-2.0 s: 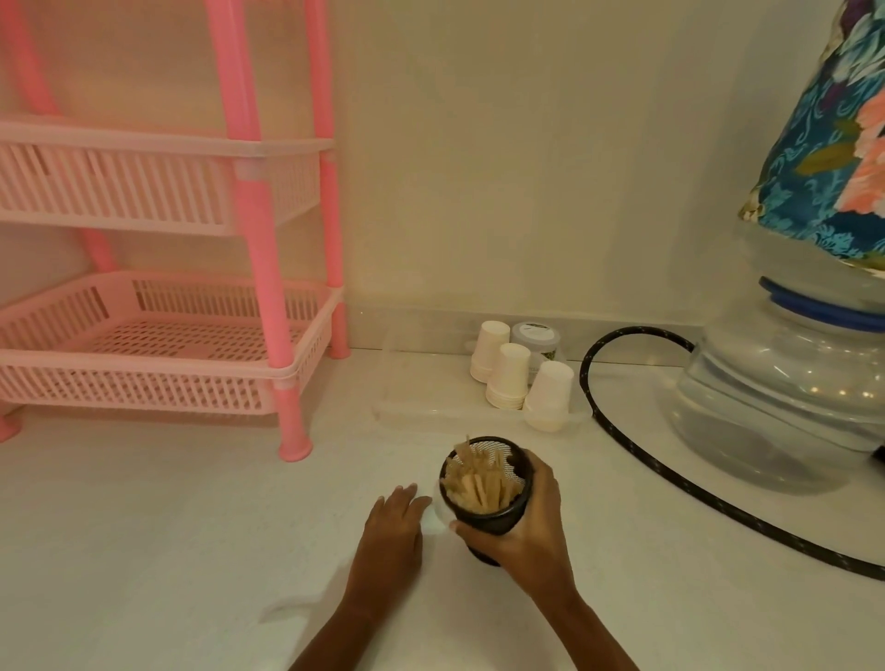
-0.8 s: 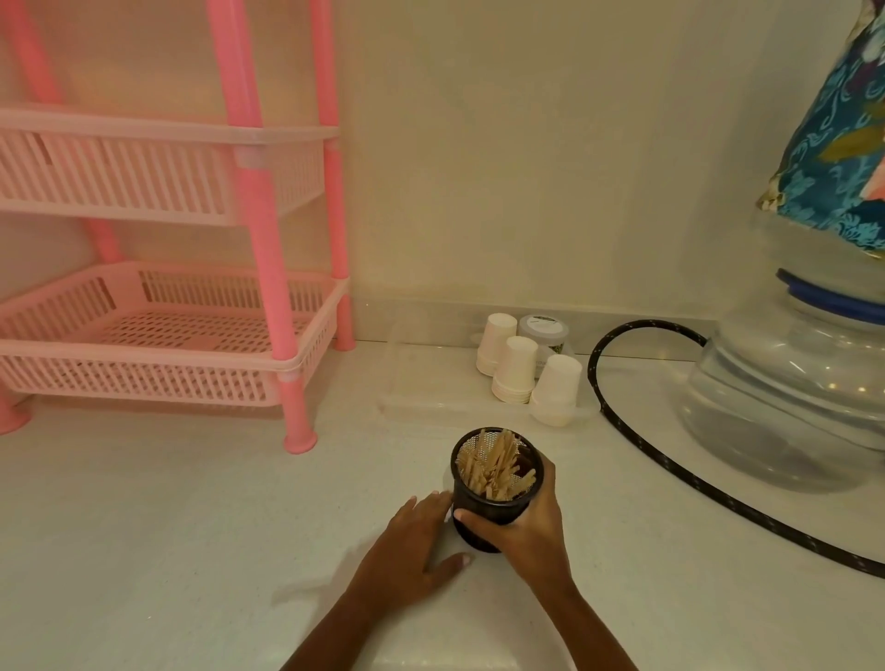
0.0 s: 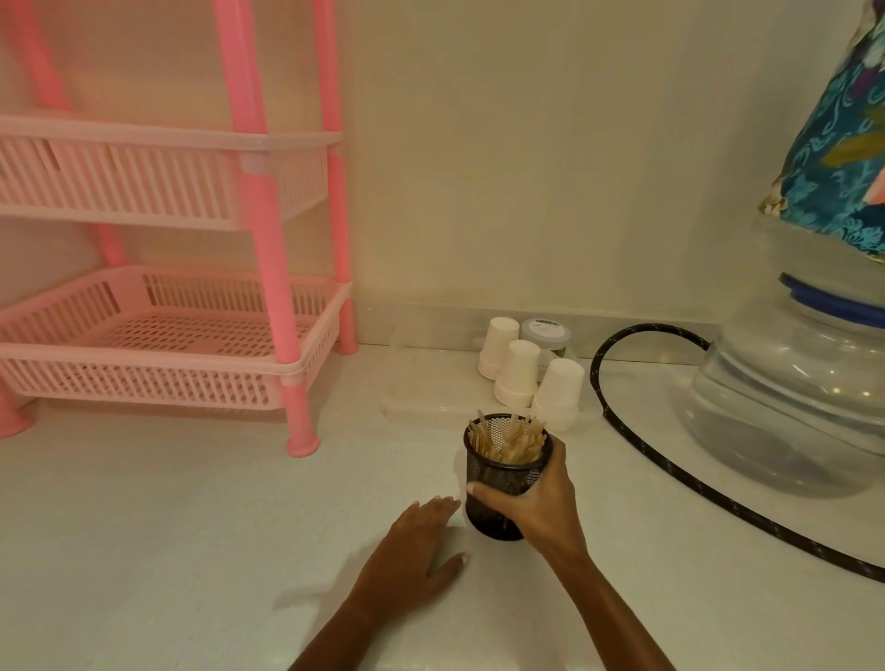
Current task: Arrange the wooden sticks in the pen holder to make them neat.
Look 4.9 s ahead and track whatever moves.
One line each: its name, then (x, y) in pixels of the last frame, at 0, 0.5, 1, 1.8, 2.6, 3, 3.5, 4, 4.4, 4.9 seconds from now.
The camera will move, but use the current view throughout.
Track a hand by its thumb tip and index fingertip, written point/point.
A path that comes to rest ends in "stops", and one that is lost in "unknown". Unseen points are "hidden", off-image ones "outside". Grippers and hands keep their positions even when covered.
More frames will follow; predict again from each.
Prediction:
black mesh pen holder: (505, 479) (484, 529) (487, 535) (480, 530) (483, 528) (484, 529) (482, 530) stops
bunch of wooden sticks: (507, 443) (493, 495) (502, 500) (481, 494) (489, 496) (497, 500) (497, 499) (492, 501) (491, 502) (498, 509)
left hand: (467, 546)/(458, 492) (490, 482)/(477, 438) (504, 476)/(502, 447) (447, 459)/(477, 448) (449, 469)/(476, 459) (476, 482)/(468, 447) (471, 499)/(458, 476) (469, 440)/(486, 427) (503, 450)/(503, 454) (534, 483)/(511, 423)
right hand: (465, 490)/(521, 424) (444, 557)/(491, 477) (464, 573)/(490, 483) (467, 491)/(489, 424) (519, 504)/(511, 460) (452, 565)/(503, 482) (455, 562)/(504, 488) (456, 559)/(503, 488) (456, 560)/(505, 485) (441, 548)/(502, 480)

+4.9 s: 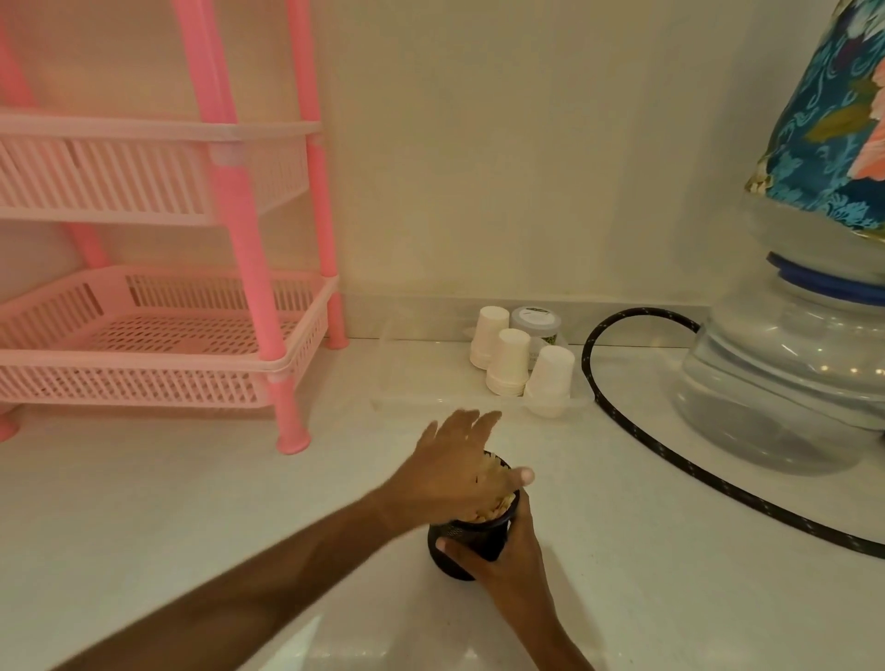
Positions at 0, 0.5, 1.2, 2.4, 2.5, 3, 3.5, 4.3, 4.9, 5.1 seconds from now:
black mesh pen holder: (470, 526) (474, 524) (467, 533) (490, 482) (488, 488) (476, 485) (472, 498) stops
bunch of wooden sticks: (488, 498) (494, 493) (467, 503) (498, 454) (490, 458) (472, 455) (468, 472) stops
left hand: (523, 471)/(500, 412) (494, 432)/(482, 409) (454, 428)/(428, 488) (414, 472)/(390, 456) (412, 468)/(395, 493) (410, 488)/(398, 509) (435, 411)/(443, 372) (429, 407)/(431, 411) (441, 452)/(444, 448) (440, 449)/(442, 445)
right hand: (433, 539)/(492, 469) (456, 551)/(477, 470) (475, 564)/(510, 502) (456, 506)/(498, 437) (452, 514)/(492, 444) (447, 510)/(479, 434) (439, 527)/(475, 449) (444, 525)/(485, 450) (443, 524)/(485, 455) (443, 521)/(489, 449)

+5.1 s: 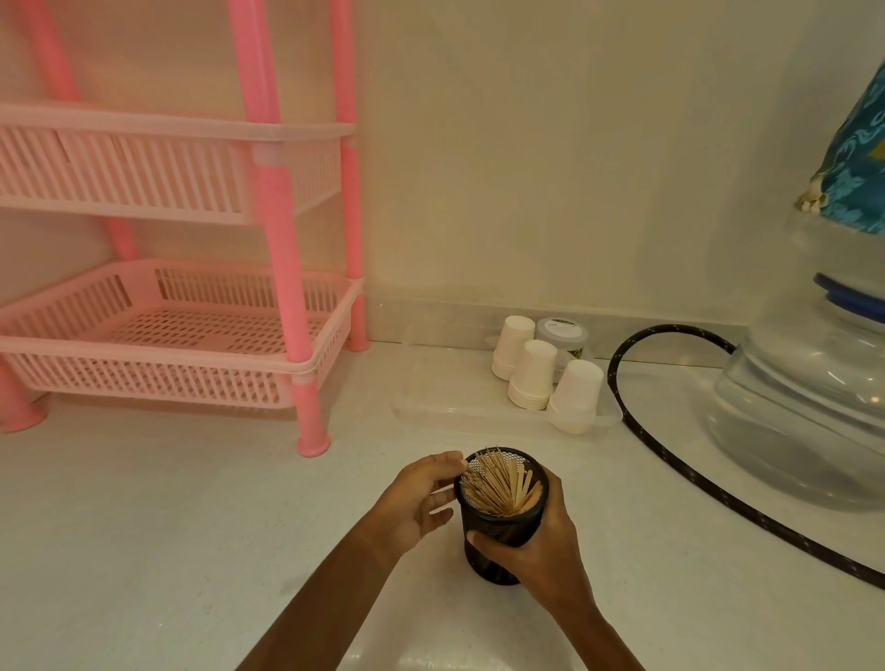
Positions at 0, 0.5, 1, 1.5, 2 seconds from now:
black mesh pen holder: (501, 517) (482, 400) (446, 351) (423, 374) (429, 380)
bunch of wooden sticks: (499, 486) (482, 368) (448, 326) (421, 353) (429, 361)
left hand: (465, 463)/(468, 458) (428, 460)/(394, 410) (426, 465)/(393, 424) stops
right hand: (466, 538)/(516, 466) (448, 414)/(499, 355) (415, 357)/(468, 325) (399, 384)/(446, 338) (414, 390)/(452, 357)

